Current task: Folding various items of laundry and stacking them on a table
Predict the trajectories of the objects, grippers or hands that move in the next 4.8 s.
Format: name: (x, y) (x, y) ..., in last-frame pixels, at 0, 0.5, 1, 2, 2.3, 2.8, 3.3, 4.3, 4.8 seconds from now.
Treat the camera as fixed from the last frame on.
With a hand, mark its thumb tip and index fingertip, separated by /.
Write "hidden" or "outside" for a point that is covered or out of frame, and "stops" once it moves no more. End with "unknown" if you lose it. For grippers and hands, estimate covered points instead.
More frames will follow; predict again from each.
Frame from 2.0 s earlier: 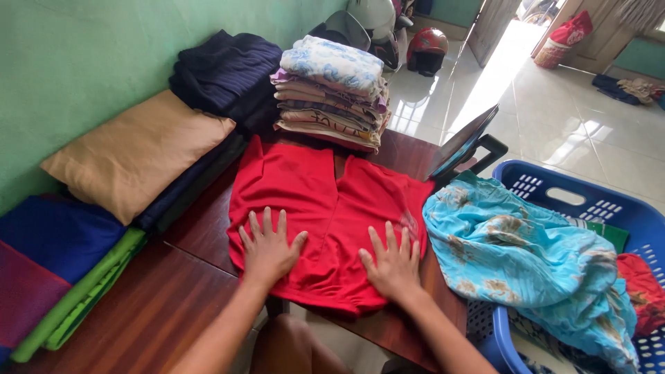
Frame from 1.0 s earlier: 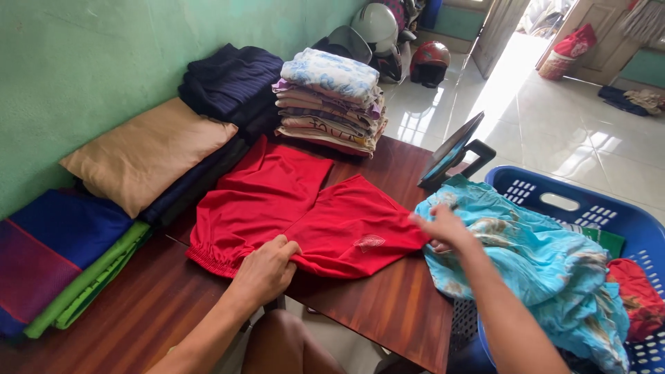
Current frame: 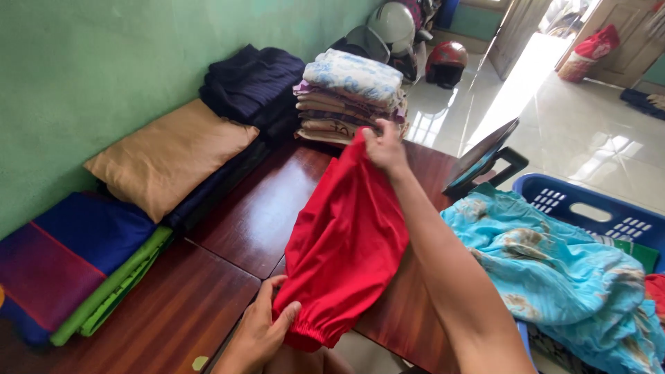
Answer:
red shorts: (345, 244) (338, 246) (342, 239) (338, 244) (337, 251) (341, 237) (312, 217) (307, 220) (305, 220)
left hand: (298, 304)/(285, 277) (298, 293)/(274, 274) (287, 261)/(292, 244) (300, 307)/(295, 293) (299, 307)/(285, 286) (284, 274)/(284, 262) (214, 251)/(220, 240) (224, 241)/(230, 234) (222, 245)/(228, 234)
right hand: (366, 132)/(379, 122) (348, 230)/(348, 209) (333, 274)/(321, 259) (312, 282)/(306, 261) (297, 339)/(292, 294) (412, 218)/(414, 212) (405, 202)/(411, 202) (344, 159)/(347, 152) (306, 251)/(303, 227)

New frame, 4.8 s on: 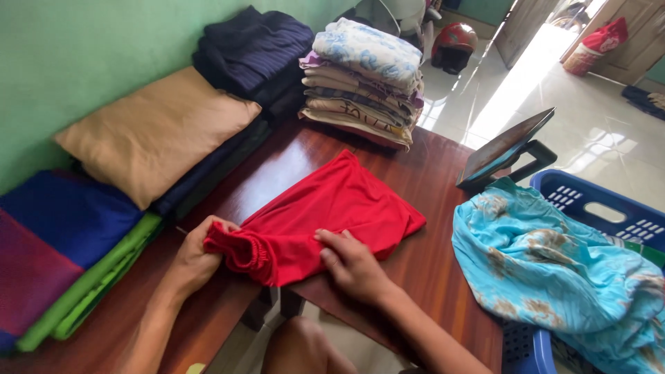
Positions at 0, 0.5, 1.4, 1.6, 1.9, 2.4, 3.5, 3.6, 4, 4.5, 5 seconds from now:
red shorts: (320, 223) (335, 236) (346, 243) (342, 236) (335, 239) (338, 239) (105, 234) (99, 240) (99, 247) (75, 231) (75, 231)
left hand: (228, 248)/(234, 237) (294, 270)/(302, 256) (325, 232)/(315, 213) (351, 238)/(351, 214) (345, 235)/(337, 207) (329, 217)/(297, 229) outside outside (47, 233)/(9, 200) (86, 215)/(57, 184) (452, 278)/(456, 243)
right hand: (322, 258)/(319, 232) (331, 290)/(342, 243) (393, 238)/(403, 213) (357, 240)/(363, 217) (348, 244)/(350, 214) (373, 226)/(396, 225) (84, 182)/(78, 151) (76, 177)/(70, 150) (54, 225)/(45, 190) (120, 221)/(109, 194) (559, 281)/(571, 257)

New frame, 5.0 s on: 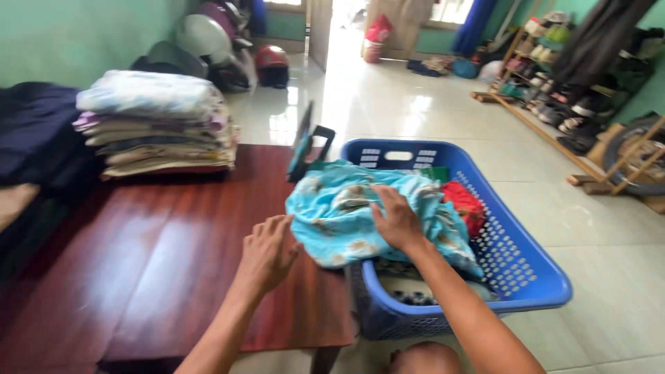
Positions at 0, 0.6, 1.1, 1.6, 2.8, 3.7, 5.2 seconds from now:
turquoise floral garment: (364, 216) (376, 207) (263, 213) (215, 257) (207, 243) (227, 230) (246, 265)
left hand: (297, 245)/(289, 215) (311, 190)/(313, 189) (158, 184)/(165, 179) (140, 192)/(142, 183) (27, 226)/(21, 212) (156, 235)/(168, 221) (186, 279)/(154, 274)
right hand: (372, 208)/(372, 187) (438, 183)/(442, 172) (400, 229)/(396, 204) (273, 257)/(271, 209) (361, 165)/(358, 157) (363, 164)/(365, 168) (272, 224)/(269, 220)

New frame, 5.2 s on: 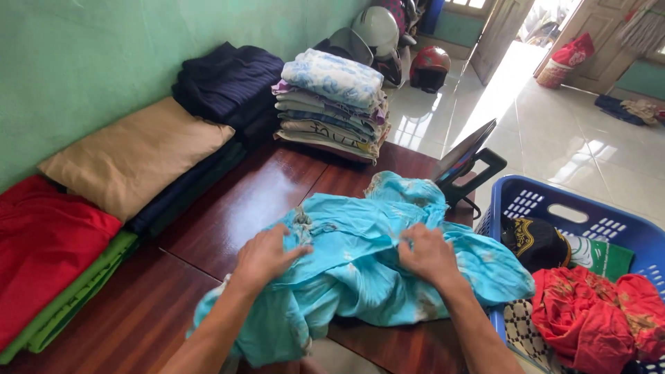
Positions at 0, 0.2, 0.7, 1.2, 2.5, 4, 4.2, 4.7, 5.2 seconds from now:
turquoise floral garment: (353, 260) (357, 259) (359, 227) (379, 247) (417, 259) (415, 265) (409, 260) (433, 265) (426, 277)
left hand: (306, 250)/(284, 234) (289, 224)/(282, 225) (271, 112)/(271, 110) (397, 211)/(406, 192) (392, 214)/(397, 195) (409, 232)/(407, 227) (410, 231)/(407, 222) (447, 227)/(458, 189) (423, 200)/(433, 194)
right hand: (398, 236)/(394, 230) (356, 232)/(360, 220) (460, 150)/(463, 148) (418, 246)/(434, 210) (486, 215)/(475, 214) (440, 244)/(445, 225) (440, 247)/(439, 236) (496, 219)/(481, 221) (465, 245)/(473, 230)

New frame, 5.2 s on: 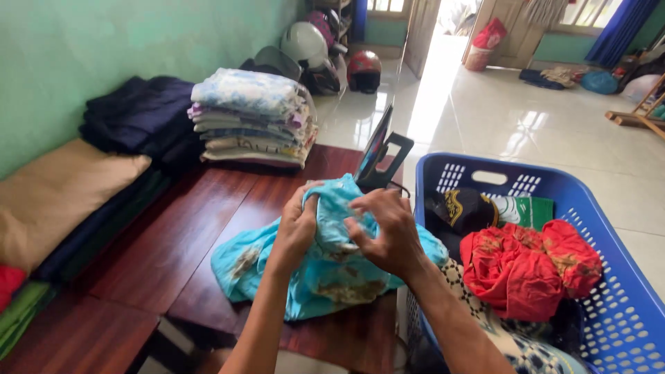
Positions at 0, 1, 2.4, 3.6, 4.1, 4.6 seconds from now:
turquoise floral garment: (327, 260) (307, 270) (306, 256) (259, 250) (269, 245) (288, 243)
left hand: (316, 193)/(326, 186) (242, 197)/(249, 197) (218, 190)/(220, 195) (214, 188)/(219, 178) (191, 192)/(193, 173) (268, 234)/(265, 224)
right hand: (350, 223)/(354, 209) (286, 229)/(284, 225) (271, 233)/(279, 198) (270, 221)/(276, 190) (308, 181)/(315, 183) (315, 216)/(320, 211)

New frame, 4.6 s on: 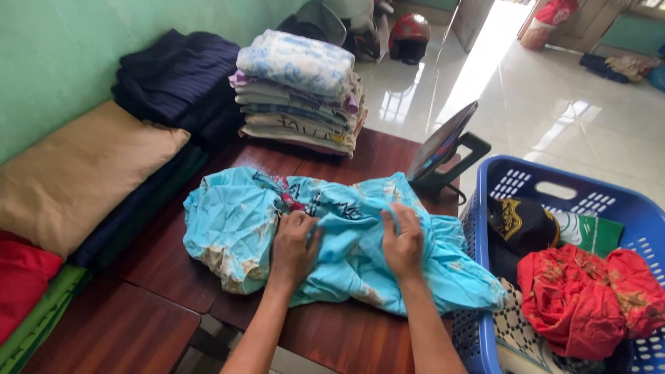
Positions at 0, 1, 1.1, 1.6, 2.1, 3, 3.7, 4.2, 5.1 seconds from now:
turquoise floral garment: (343, 244) (336, 262) (337, 250) (330, 254) (332, 262) (340, 260) (325, 266) (334, 273) (307, 244)
left hand: (320, 231)/(317, 218) (327, 231)/(315, 200) (318, 195)/(326, 183) (250, 170)/(242, 162) (315, 179)/(309, 192) (324, 201)/(323, 200) (320, 193)/(328, 202) (332, 198)/(332, 189) (239, 241)/(227, 208)
right hand: (378, 218)/(382, 211) (372, 180)/(360, 184) (361, 198)/(359, 193) (388, 217)/(366, 215) (389, 181)/(400, 166) (419, 157)/(398, 168) (342, 254)/(347, 235) (365, 228)/(355, 224) (402, 230)/(394, 223)

